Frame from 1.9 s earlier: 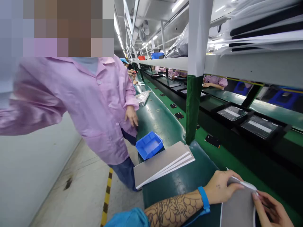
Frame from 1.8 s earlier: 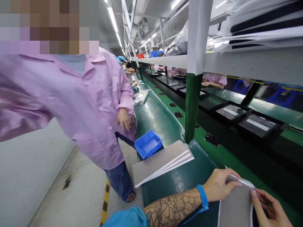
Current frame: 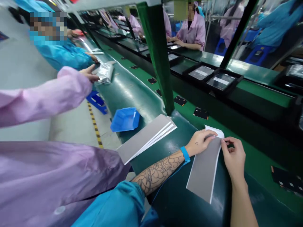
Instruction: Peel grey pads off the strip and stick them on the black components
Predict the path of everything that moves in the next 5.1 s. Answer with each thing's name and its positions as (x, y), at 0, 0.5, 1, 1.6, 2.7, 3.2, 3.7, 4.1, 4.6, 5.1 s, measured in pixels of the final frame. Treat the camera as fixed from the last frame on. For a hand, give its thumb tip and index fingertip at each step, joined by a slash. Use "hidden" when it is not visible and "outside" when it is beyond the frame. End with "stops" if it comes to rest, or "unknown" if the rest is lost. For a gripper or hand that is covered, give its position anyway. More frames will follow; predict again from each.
strip of grey pads on white backing: (205, 165) (207, 157) (208, 150) (204, 166) (204, 165) (207, 162) (206, 166) (205, 167) (205, 157) (205, 159)
left hand: (214, 137)/(217, 136) (218, 140)/(221, 134) (218, 139)/(219, 136) (213, 139)/(216, 138) (214, 139)/(218, 138) (215, 139)/(218, 136) (215, 141)/(219, 140) (215, 142)/(219, 142) (209, 132)/(211, 130) (210, 133)/(213, 131)

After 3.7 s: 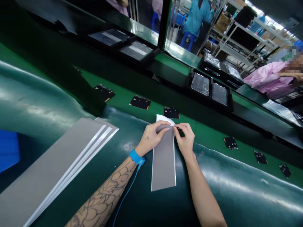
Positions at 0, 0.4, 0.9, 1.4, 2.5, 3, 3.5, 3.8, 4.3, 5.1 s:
strip of grey pads on white backing: (164, 155) (163, 156) (162, 147) (163, 148) (161, 150) (159, 150) (160, 142) stops
left hand: (168, 128)/(170, 126) (168, 129)/(171, 126) (160, 121)/(162, 118) (161, 121)/(164, 118) (164, 123)/(164, 119) (164, 124)/(165, 120) (155, 117)/(155, 113) (152, 116)/(152, 111) (153, 116)/(153, 112) (155, 117)/(153, 113)
right hand: (176, 128)/(174, 127) (176, 128)/(175, 129) (179, 112)/(180, 114) (180, 113)/(182, 115) (170, 123)/(169, 121) (170, 123)/(170, 124) (178, 116)/(177, 117) (177, 109)/(176, 111) (178, 111)/(178, 112) (180, 113)/(181, 113)

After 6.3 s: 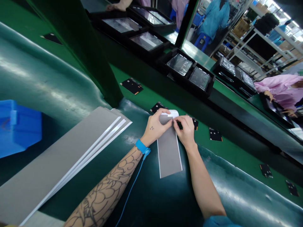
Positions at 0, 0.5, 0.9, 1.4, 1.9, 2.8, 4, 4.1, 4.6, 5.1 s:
strip of grey pads on white backing: (169, 146) (169, 143) (169, 143) (169, 145) (166, 150) (168, 139) (163, 152) (162, 152) (164, 145) (163, 147)
left hand: (171, 120)/(169, 115) (170, 120)/(170, 113) (170, 120)/(169, 115) (171, 121)/(170, 116) (173, 123)/(175, 119) (163, 116)/(163, 110) (175, 125)/(177, 120) (175, 125)/(177, 121) (170, 119)/(172, 114) (172, 121)/(174, 117)
right hand: (174, 122)/(173, 122) (199, 119)/(199, 121) (196, 123)/(195, 124) (213, 123)/(212, 122) (182, 124)/(180, 122) (188, 122)/(188, 123) (180, 124)/(178, 124) (179, 125)/(178, 125) (194, 125)/(194, 126) (197, 125)/(199, 124)

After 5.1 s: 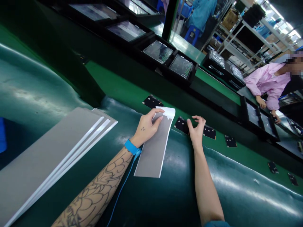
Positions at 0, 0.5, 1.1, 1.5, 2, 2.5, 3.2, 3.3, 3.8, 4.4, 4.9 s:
strip of grey pads on white backing: (154, 144) (152, 152) (152, 152) (153, 150) (153, 134) (155, 140) (153, 146) (153, 146) (152, 145) (153, 142) (154, 142)
left hand: (161, 118)/(164, 113) (165, 122)/(167, 116) (165, 122)/(168, 118) (163, 121)/(166, 117) (146, 109)/(146, 103) (157, 114)/(157, 108) (159, 117)/(161, 111) stops
right hand: (188, 121)/(191, 119) (169, 121)/(167, 120) (169, 122)/(168, 122) (174, 118)/(174, 120) (174, 110)/(174, 111) (182, 110)/(181, 109) (162, 115)/(162, 115) (163, 115)/(162, 115) (162, 115)/(160, 115) (188, 113)/(187, 115) (185, 117)/(186, 119)

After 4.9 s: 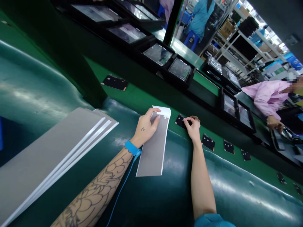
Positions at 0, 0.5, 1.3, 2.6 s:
strip of grey pads on white backing: (153, 143) (158, 146) (156, 149) (154, 149)
right hand: (184, 119)/(184, 121) (191, 116)/(192, 116) (164, 120)/(163, 120) (164, 119)/(164, 119)

